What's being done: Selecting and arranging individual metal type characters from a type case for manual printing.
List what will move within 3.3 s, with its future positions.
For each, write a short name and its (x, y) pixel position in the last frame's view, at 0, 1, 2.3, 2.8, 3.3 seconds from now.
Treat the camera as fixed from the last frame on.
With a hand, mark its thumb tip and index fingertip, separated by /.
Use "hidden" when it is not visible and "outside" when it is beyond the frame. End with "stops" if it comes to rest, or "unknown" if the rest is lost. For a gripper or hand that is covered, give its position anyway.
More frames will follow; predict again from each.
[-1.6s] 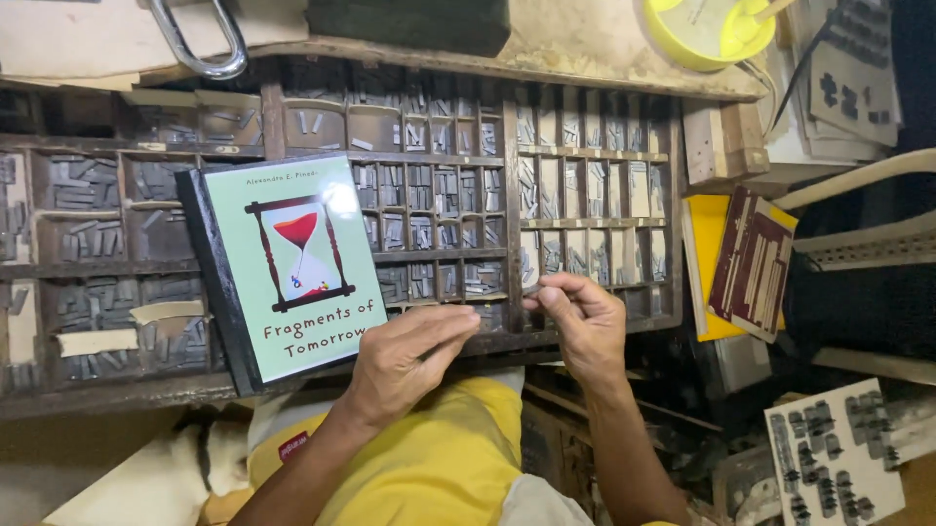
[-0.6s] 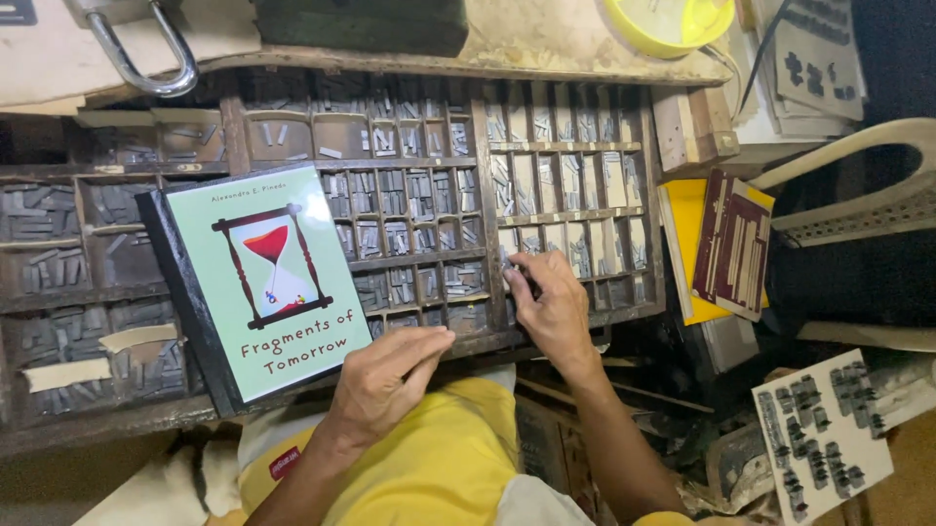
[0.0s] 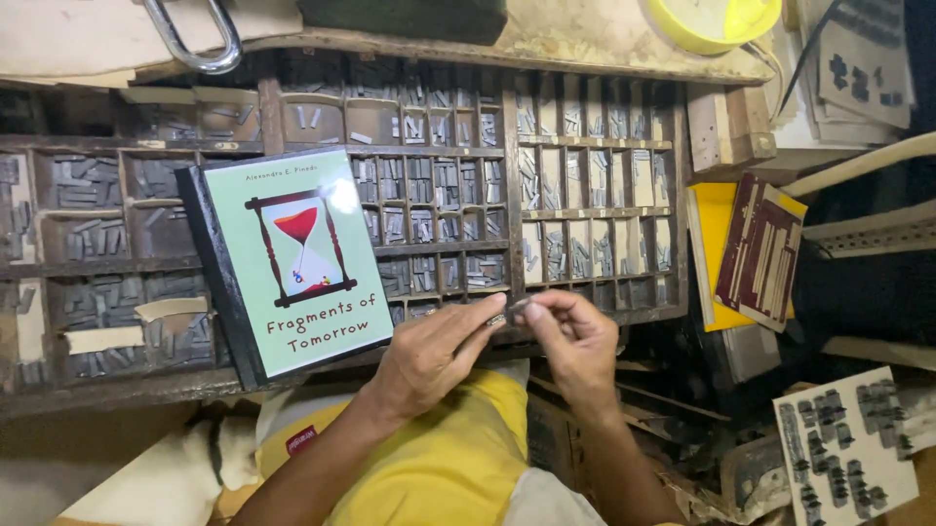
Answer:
small bundle of metal type: (502, 314) hidden hidden outside outside
left hand: (491, 327)/(505, 304) (488, 340)/(485, 291) (321, 286)/(293, 242) unknown
right hand: (528, 307)/(530, 296) (468, 323)/(465, 309) outside (579, 210)/(587, 198) (671, 293)/(667, 286)

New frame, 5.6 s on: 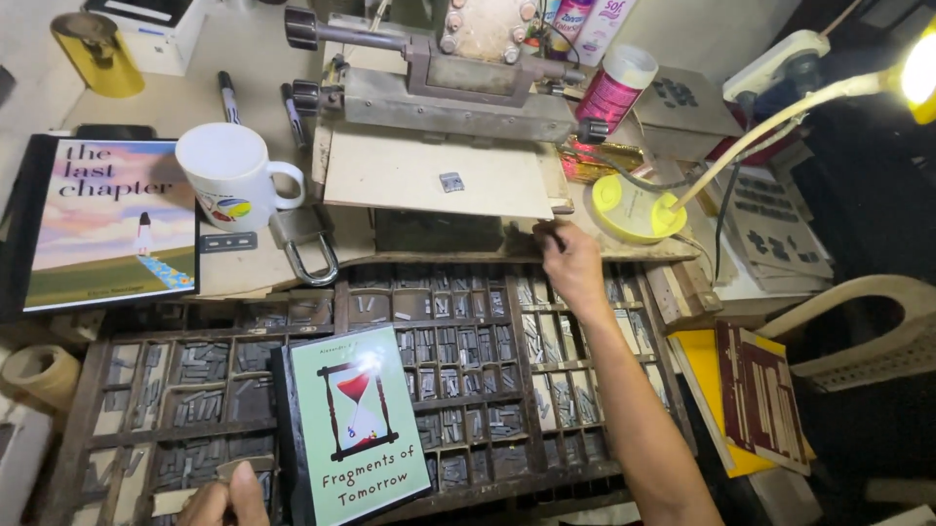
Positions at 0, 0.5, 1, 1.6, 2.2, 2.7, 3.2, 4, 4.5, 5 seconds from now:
green book with hourglass cover: (355, 427) (355, 427) (355, 427) (355, 427) (355, 427) (364, 413) (469, 360) (444, 351) stops
left hand: (243, 463)/outside (353, 380)/(335, 382) (446, 237)/(433, 190) (437, 231)/(430, 194) (198, 471)/(212, 455) (330, 505)/(308, 477) (265, 483)/(271, 476) (300, 482)/(309, 474) outside outside
right hand: (547, 242)/(536, 246) (513, 199)/(520, 183) (467, 172)/(478, 165) (477, 160)/(477, 173) (513, 344)/(509, 344) (411, 462)/(428, 433) (505, 401)/(506, 392) (464, 440)/(465, 439) (377, 475)/(390, 481) outside

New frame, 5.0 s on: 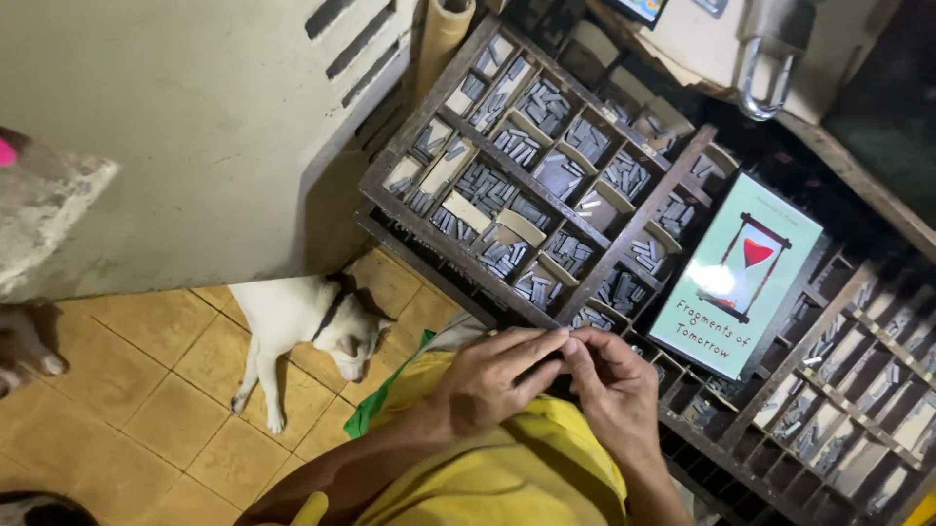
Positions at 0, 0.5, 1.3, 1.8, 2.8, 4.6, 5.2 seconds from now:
few metal type pieces: (565, 339) (558, 320) (544, 284) (598, 332) (644, 355) hidden hidden
left hand: (561, 369)/(563, 330) (483, 318)/(493, 296) (541, 290)/(550, 270) (595, 339)/(613, 324) (628, 362)/(652, 358) unknown
right hand: (568, 349)/(561, 336) (540, 265)/(541, 252) (577, 264)/(570, 265) (616, 332)/(611, 323) (644, 370)/(641, 356) outside outside

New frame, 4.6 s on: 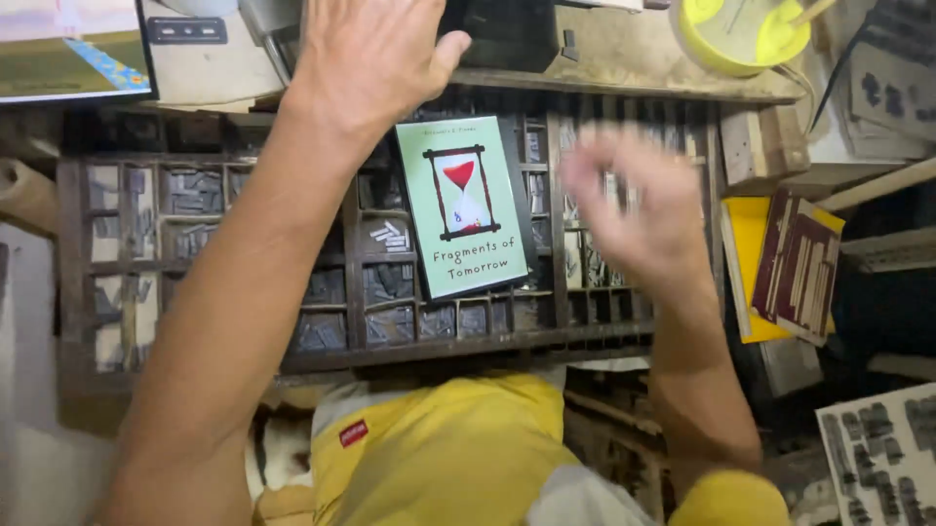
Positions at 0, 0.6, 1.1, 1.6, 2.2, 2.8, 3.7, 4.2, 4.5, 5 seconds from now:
right hand: (570, 165)/(561, 179) (639, 173)/(635, 160) (574, 68)/(572, 58) outside outside (592, 76)/(584, 65) (508, 346)/(490, 320) unknown

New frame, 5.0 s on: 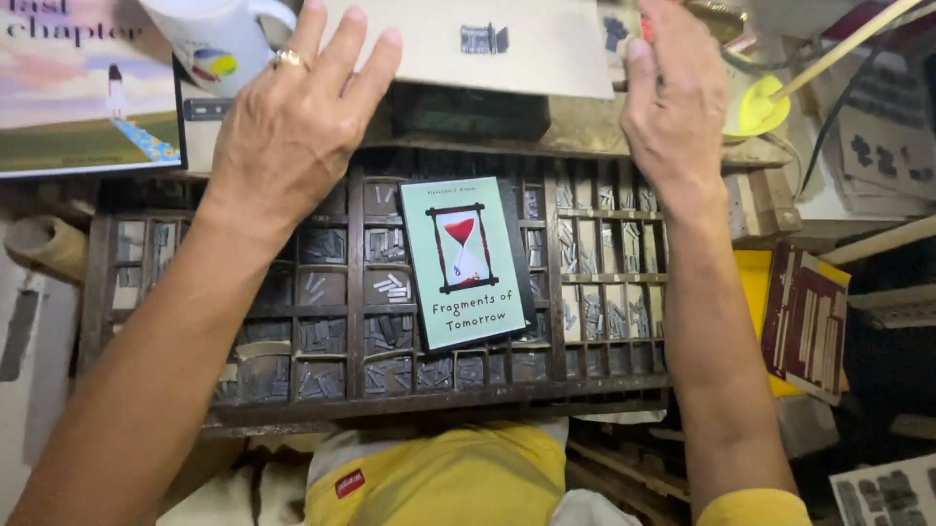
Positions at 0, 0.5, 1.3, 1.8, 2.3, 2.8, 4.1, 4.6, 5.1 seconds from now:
green book with hourglass cover: (465, 263) (461, 271) (455, 272) (379, 314) (361, 307) stops
short row of metal type: hidden hidden hidden hidden (525, 328) (512, 358) hidden (523, 340) (539, 350)
left hand: (337, 66)/(386, 39) (390, 240)/(371, 187) (422, 299)/(387, 257) (347, 359)/(313, 314) (377, 360)/(363, 329) (495, 372)/(509, 357) (469, 365)/(488, 350) (510, 355)/(520, 331) (525, 361)/(536, 339)
right hand: (639, 53)/(637, 12) (516, 323)/(526, 302) (504, 349)/(499, 319) (524, 297)/(520, 293) (537, 330)/(531, 325) (527, 359)/(519, 352) (596, 257)/(593, 260) (553, 330)/(554, 317) (549, 354)/(547, 340)

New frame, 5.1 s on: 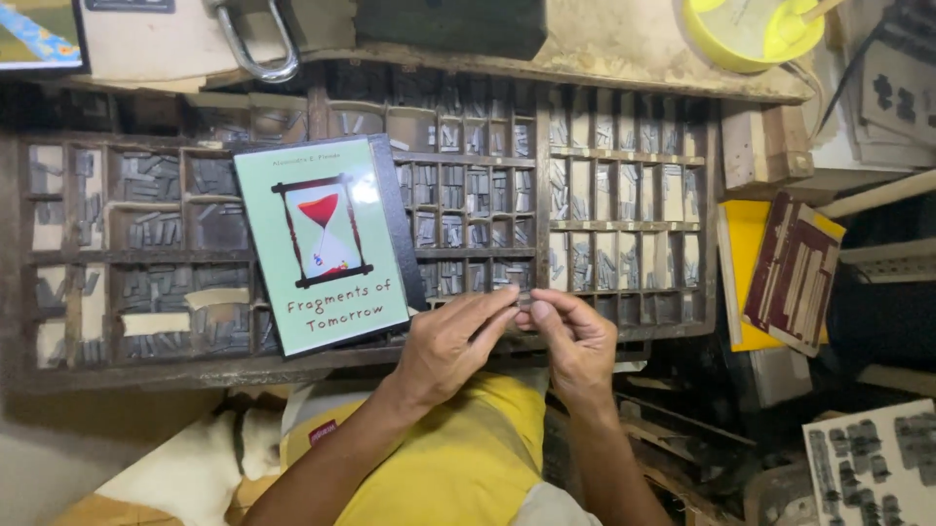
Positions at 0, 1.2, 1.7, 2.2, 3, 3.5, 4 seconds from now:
short row of metal type: (524, 301) hidden hidden hidden hidden hidden (600, 323)
left hand: (508, 312)/(521, 289) (495, 318)/(505, 302) (501, 322)/(509, 303) (565, 331)/(576, 306) (537, 334)/(552, 318) (549, 329)/(558, 311) (582, 335)/(602, 325)
right hand: (534, 305)/(533, 290) (714, 213)/(698, 219) (681, 254)/(684, 238) (671, 304)/(665, 298) (676, 294)/(663, 275) (671, 301)/(674, 290) (638, 320)/(635, 316)

